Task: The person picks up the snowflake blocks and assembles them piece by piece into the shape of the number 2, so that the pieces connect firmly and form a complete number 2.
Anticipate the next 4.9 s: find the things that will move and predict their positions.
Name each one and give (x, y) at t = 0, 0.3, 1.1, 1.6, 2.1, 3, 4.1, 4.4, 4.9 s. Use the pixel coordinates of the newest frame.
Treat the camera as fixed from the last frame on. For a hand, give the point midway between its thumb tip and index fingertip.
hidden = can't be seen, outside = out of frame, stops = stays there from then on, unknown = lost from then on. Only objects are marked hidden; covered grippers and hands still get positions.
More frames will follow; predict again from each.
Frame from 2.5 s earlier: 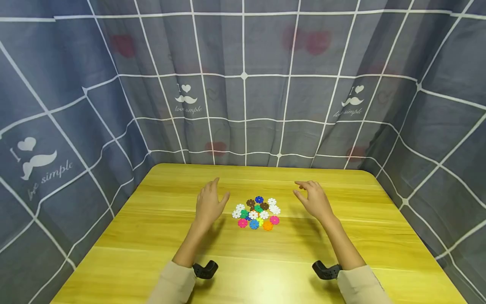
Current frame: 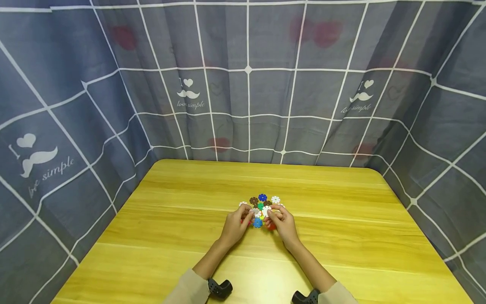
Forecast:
white snowflake block: (267, 211) (266, 212) (263, 215) (262, 216) (262, 215) (256, 218) stops
white snowflake block: (281, 208) (281, 208) (281, 208) (281, 208) (281, 208) (280, 208) (268, 215) (267, 218) (265, 218)
right hand: (266, 211) (265, 212) (265, 215) (264, 218) (266, 215) (281, 211) (269, 214) (267, 217) (266, 218)

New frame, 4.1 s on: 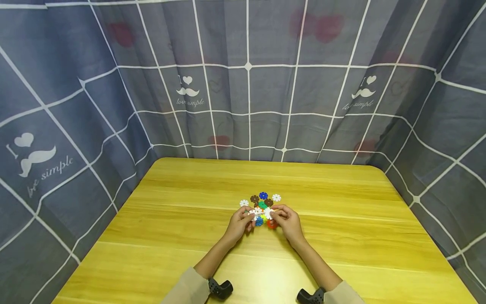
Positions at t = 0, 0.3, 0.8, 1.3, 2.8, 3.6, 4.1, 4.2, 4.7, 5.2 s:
white snowflake block: (251, 212) (251, 212) (252, 214) (252, 223) (247, 225) (247, 226) stops
white snowflake block: (269, 214) (267, 217) (266, 217) (265, 217) (257, 213) stops
right hand: (269, 212) (268, 216) (266, 217) (266, 215) (269, 217) (266, 222) (266, 221) (266, 221) (270, 223) (270, 217)

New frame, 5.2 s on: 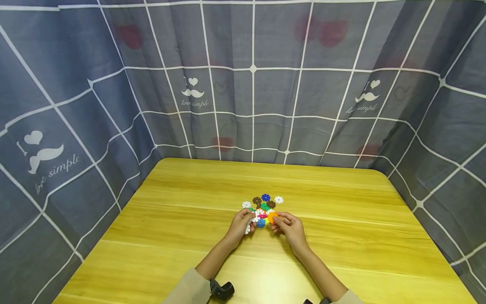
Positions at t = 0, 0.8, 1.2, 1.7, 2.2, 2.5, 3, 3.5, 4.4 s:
white snowflake block: (248, 230) (249, 232) (247, 236) (248, 238) (245, 241) (244, 242) (243, 242) (241, 244) (245, 243)
white snowflake block: (253, 222) (255, 224) (250, 230) (248, 230) (245, 233) stops
white snowflake block: (257, 216) (259, 219) (253, 223) (248, 222) (247, 225) stops
pink snowflake block: (264, 216) (264, 219) (260, 220) (253, 217) (252, 219) stops
orange snowflake block: (272, 218) (271, 218) (266, 216) (260, 211) (257, 213) (257, 214) (258, 214) (258, 219) (255, 215)
right hand: (273, 219) (271, 219) (268, 216) (259, 225) (266, 218) (265, 220) stops

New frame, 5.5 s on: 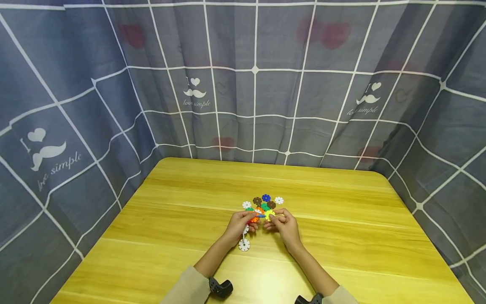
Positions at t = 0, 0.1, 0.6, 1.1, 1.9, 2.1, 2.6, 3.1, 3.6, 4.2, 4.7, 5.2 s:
white snowflake block: (244, 245) (244, 245) (243, 245) (253, 246) (251, 252) (252, 252) (251, 256) stops
white snowflake block: (244, 236) (244, 236) (243, 237) (249, 239) (246, 246) (247, 246) (246, 249) stops
white snowflake block: (246, 230) (246, 229) (245, 230) (246, 231) (242, 238) (242, 238) (241, 242) stops
pink snowflake block: (251, 224) (251, 223) (249, 224) (248, 225) (245, 230) (244, 230) (244, 233) stops
orange snowflake block: (255, 220) (255, 219) (255, 221) (251, 219) (248, 224) (247, 224) (247, 226) stops
light blue snowflake block: (261, 216) (261, 216) (261, 218) (255, 214) (252, 217) (252, 217) (253, 221) (246, 220) stops
yellow snowflake block: (270, 215) (268, 215) (267, 216) (261, 209) (258, 213) (258, 212) (258, 217) (251, 215) stops
white snowflake block: hidden hidden hidden (270, 213) (266, 216) (267, 215) (265, 217) (257, 213) stops
right hand: (269, 216) (269, 218) (267, 219) (272, 214) (267, 218) (268, 218) (265, 223) (263, 214) (258, 221) (263, 216) (269, 214) (268, 213)

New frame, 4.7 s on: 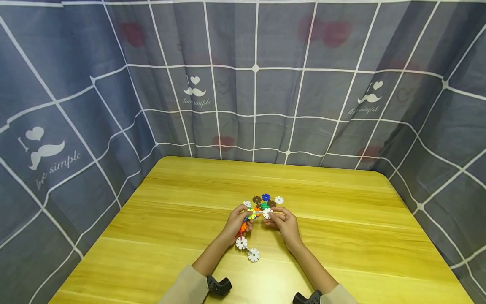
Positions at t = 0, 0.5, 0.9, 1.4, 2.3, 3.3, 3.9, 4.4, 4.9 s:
white snowflake block: (254, 255) (254, 256) (254, 257) (252, 258) (242, 242) (256, 257) (259, 253) stops
white snowflake block: (248, 249) (248, 250) (247, 251) (246, 251) (239, 234) (248, 254) (252, 252) stops
white snowflake block: (241, 242) (241, 243) (241, 244) (240, 245) (237, 226) (240, 250) (243, 250) stops
pink snowflake block: (241, 235) (242, 235) (242, 237) (241, 237) (240, 220) (237, 242) (239, 243) stops
orange snowflake block: (243, 227) (244, 227) (244, 228) (244, 229) (243, 214) (235, 234) (234, 236) stops
light blue snowflake block: (247, 220) (247, 219) (247, 220) (247, 223) (249, 209) (238, 226) stops
yellow snowflake block: (251, 215) (252, 214) (253, 216) (253, 218) (256, 206) (242, 219) (239, 221) stops
white snowflake block: (258, 213) (259, 213) (260, 214) (259, 216) (262, 209) (249, 215) stops
white snowflake block: (267, 213) (266, 214) (266, 214) (266, 216) (268, 212) (255, 213) stops
right hand: (269, 213) (268, 213) (266, 214) (265, 216) (269, 212) (258, 214) (262, 214) (261, 218) (260, 221)

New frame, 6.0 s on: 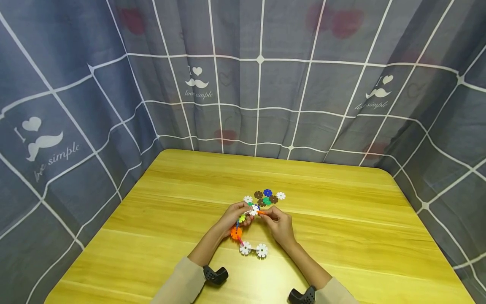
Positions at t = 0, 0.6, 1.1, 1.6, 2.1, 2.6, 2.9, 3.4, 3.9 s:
pink snowflake block: (241, 241) (240, 241) (236, 242) (235, 242) (235, 245) (238, 246) (238, 248) stops
orange snowflake block: (236, 233) (236, 233) (230, 238) (229, 236) (229, 239) (231, 240) (232, 243) (230, 247) (230, 247)
light blue snowflake block: (238, 225) (237, 224) (229, 228) (228, 227) (229, 230) (231, 232) (231, 235) (227, 239) (227, 239)
yellow snowflake block: (241, 218) (241, 217) (229, 220) (229, 220) (229, 222) (231, 223) (231, 226) (225, 230) (224, 231)
white snowflake block: (248, 213) (246, 212) (234, 213) hidden hidden hidden hidden (229, 223) (229, 224)
white snowflake block: (254, 210) (252, 210) (239, 208) (238, 208) (239, 211) (240, 210) (240, 214) (235, 219) (233, 218)
orange snowflake block: (262, 213) (259, 210) (248, 208) (246, 209) (247, 209) (249, 211) (248, 212) (241, 214) (240, 213)
pink snowflake block: (251, 217) (251, 217) (251, 217) (249, 218) (259, 207) (257, 211) (254, 211) (248, 212) (246, 211)
left hand: (249, 212) (249, 211) (239, 210) (245, 209) (246, 211) (247, 214) (248, 215) (244, 213) (243, 212)
right hand: (261, 218) (259, 214) (247, 219) (249, 220) (258, 209) (255, 212) (254, 211) (251, 207) (255, 210)

